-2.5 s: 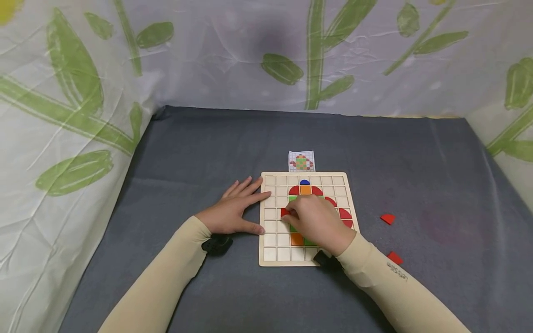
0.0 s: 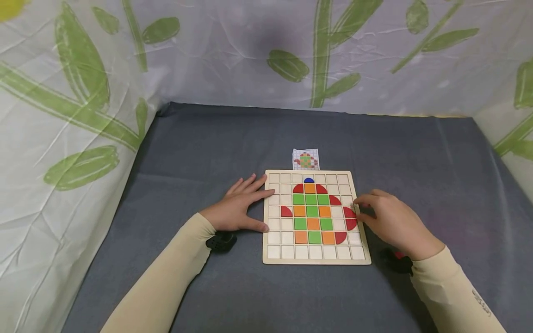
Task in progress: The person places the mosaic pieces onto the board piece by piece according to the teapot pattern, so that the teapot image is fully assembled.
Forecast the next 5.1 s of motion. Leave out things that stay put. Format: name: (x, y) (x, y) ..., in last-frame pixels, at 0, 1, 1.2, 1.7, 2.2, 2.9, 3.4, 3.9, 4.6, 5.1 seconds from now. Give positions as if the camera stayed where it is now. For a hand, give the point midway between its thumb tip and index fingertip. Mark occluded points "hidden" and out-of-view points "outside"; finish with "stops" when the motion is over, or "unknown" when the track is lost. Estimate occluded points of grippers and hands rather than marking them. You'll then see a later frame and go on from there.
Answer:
red quarter-circle mosaic piece: hidden (385, 217) (372, 209) (330, 202) (293, 207) (274, 212) stops
right hand: (347, 211) (371, 217) (359, 213) (319, 206) (284, 209) (266, 215) (270, 215) (300, 217) (358, 231) (378, 251)

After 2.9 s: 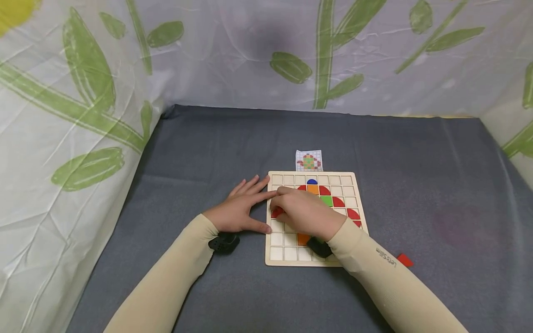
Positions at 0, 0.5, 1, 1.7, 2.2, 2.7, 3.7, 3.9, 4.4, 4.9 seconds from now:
red quarter-circle mosaic piece: (405, 261) (405, 261) (405, 261) (405, 261) (405, 261) (396, 253) (296, 222) (295, 222) (292, 223) (289, 223)
right hand: (269, 216) (273, 216) (303, 218) (361, 233) (382, 253) (376, 251) (286, 224) (283, 221) (280, 224) (282, 226)

